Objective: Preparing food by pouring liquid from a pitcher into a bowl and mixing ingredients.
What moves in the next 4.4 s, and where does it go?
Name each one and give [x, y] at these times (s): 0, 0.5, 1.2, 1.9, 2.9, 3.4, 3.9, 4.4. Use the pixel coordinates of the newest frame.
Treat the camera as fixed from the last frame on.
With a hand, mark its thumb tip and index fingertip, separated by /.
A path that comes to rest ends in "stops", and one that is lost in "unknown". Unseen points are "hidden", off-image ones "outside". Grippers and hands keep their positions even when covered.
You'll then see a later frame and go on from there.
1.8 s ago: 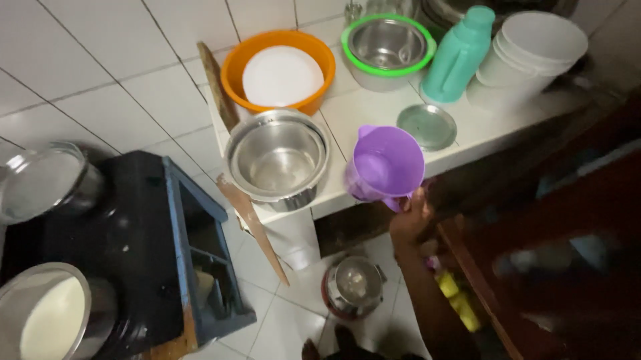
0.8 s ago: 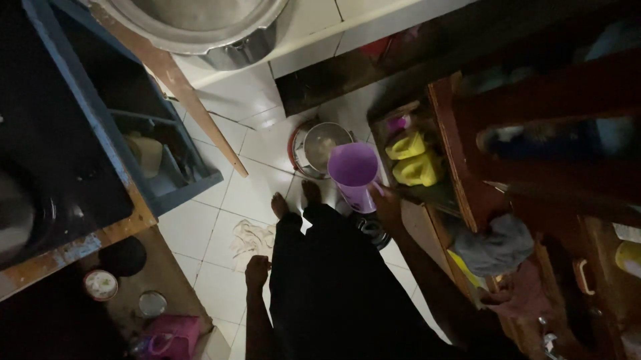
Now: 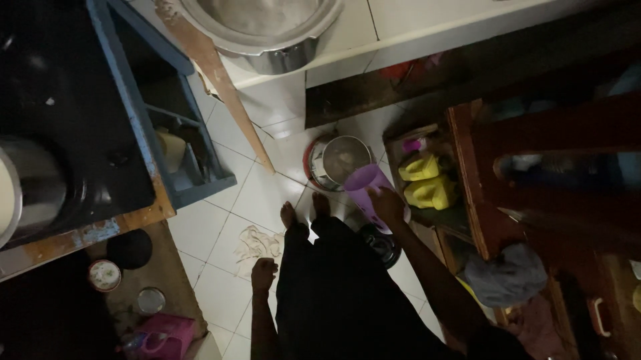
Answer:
purple plastic pitcher: [372, 194] [379, 187] [393, 181] [382, 174] [264, 230] [201, 281] outside outside
left hand: [273, 259]/[275, 261] [276, 238]/[278, 240] [279, 240]/[280, 239] [283, 223]/[283, 222] [243, 239]/[258, 229] [211, 303]/[210, 303] outside outside
right hand: [368, 186]/[375, 193] [371, 177]/[390, 177] [356, 179]/[369, 182] [347, 182]/[357, 182] [281, 238]/[286, 234] [213, 290]/[214, 278] outside outside

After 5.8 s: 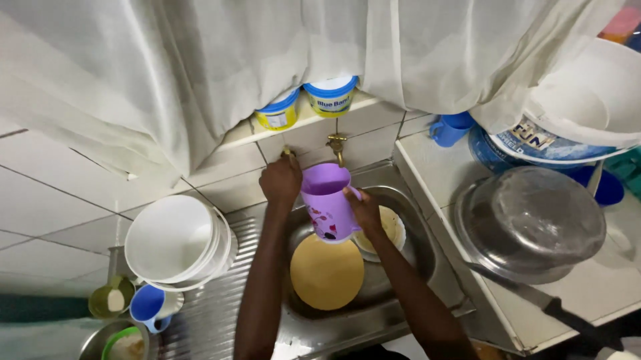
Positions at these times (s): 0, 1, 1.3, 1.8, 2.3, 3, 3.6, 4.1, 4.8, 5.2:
brass tap: [288, 154] [290, 157] [291, 160] [294, 166] stops
left hand: [292, 156]/[289, 168] [353, 153]/[347, 160] [297, 158]/[300, 149] [294, 160]/[292, 149] [289, 140]/[289, 154] [289, 161]/[291, 148] [283, 145]/[283, 146] [287, 162]/[294, 156] [302, 160]/[287, 153] [301, 150]/[287, 148]
right hand: [342, 190]/[346, 205] [344, 190]/[346, 202] [342, 192]/[345, 204] [342, 192]/[345, 206] [341, 193]/[346, 206] [340, 192]/[342, 202] [337, 192]/[339, 202] [337, 200]/[339, 209] stops

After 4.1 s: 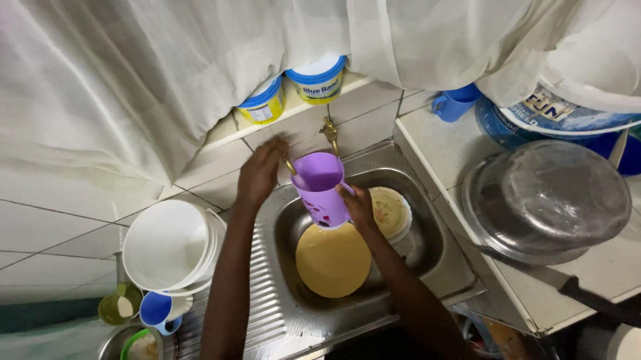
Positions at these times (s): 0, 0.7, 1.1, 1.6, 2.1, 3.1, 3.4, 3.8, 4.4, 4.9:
left hand: [280, 155]/[287, 147] [296, 150]/[280, 143] [294, 140]/[280, 137] [296, 139]/[278, 145] [293, 138]/[280, 143] [294, 138]/[278, 146] [293, 139]/[277, 146] [293, 139]/[279, 148] [286, 143]/[279, 148] [273, 146]/[270, 132]
right hand: [338, 188]/[341, 197] [341, 190]/[345, 200] [341, 191]/[344, 200] [349, 186]/[349, 199] [347, 188]/[345, 198] [347, 194]/[345, 205] stops

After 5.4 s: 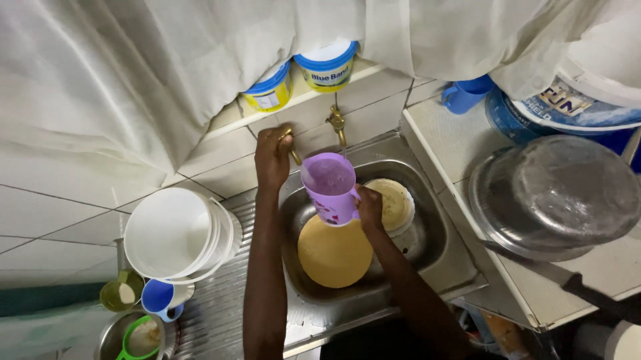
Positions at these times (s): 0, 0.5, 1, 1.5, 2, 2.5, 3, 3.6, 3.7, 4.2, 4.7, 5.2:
purple plastic pitcher: [330, 187] [331, 187] [336, 184] [343, 179] [351, 184] [353, 187] [360, 201] [365, 216] [364, 215] [366, 222] [371, 226] [373, 234]
left hand: [291, 135]/[290, 132] [273, 137]/[269, 136] [287, 136]/[291, 119] [272, 138]/[269, 125] [282, 132]/[275, 132] [303, 137]/[294, 142] [343, 113]/[329, 104] [328, 118]/[318, 104] [327, 116]/[327, 108] [340, 140]/[337, 119] [337, 125]/[338, 128] [338, 178]/[335, 174]
right hand: [357, 186]/[355, 199] [357, 187]/[356, 197] [362, 188]/[360, 196] [373, 187]/[371, 198] [381, 193]/[381, 200] [385, 197]/[384, 205] [391, 214]/[392, 222] [398, 228]/[398, 243] [398, 228]/[398, 242] [404, 233]/[405, 247] [410, 240]/[411, 243] [411, 247]/[411, 254]

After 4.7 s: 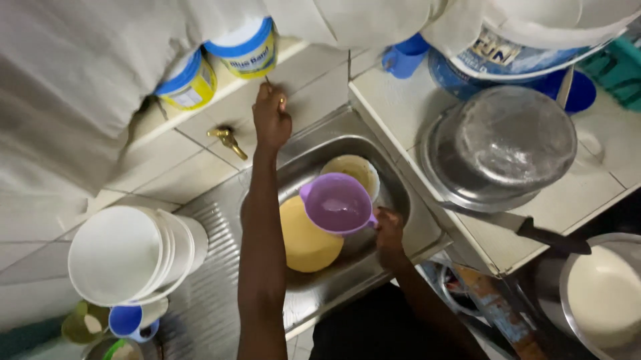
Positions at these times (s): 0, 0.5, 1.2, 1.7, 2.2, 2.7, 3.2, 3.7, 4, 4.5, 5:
purple plastic pitcher: [337, 203] [341, 210] [325, 229] [322, 234] [321, 230] [334, 231] [368, 250] [438, 325] outside outside outside
left hand: [280, 106]/[280, 109] [287, 162]/[285, 158] [278, 248]/[285, 225] [278, 252]/[286, 230] [273, 244]/[284, 223] [281, 241]/[294, 219] [301, 252]/[323, 223] [387, 304]/[398, 277] [435, 350]/[448, 337] outside outside
right hand: [377, 210]/[377, 213] [379, 216]/[380, 223] [359, 224]/[369, 235] [346, 228]/[357, 241] [343, 229]/[352, 239] [359, 232]/[371, 244] [401, 258]/[409, 276] [458, 353]/outside outside outside outside

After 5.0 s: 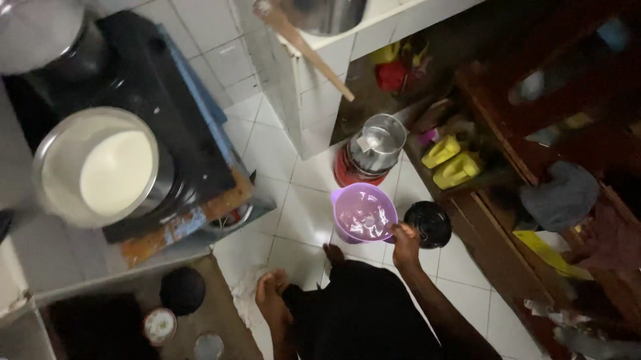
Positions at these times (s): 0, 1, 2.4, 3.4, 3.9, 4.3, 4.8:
purple plastic pitcher: [364, 213] [395, 184] [173, 293] [140, 284] [129, 292] [155, 272] [147, 256]
left hand: [268, 274]/[277, 273] [271, 264]/[280, 262] outside outside outside outside outside
right hand: [390, 225]/[388, 228] [419, 200]/[416, 199] [200, 277]/[208, 282] [165, 264]/[168, 268] [152, 272]/[163, 273] [179, 252]/[182, 252] [167, 224]/[170, 228]

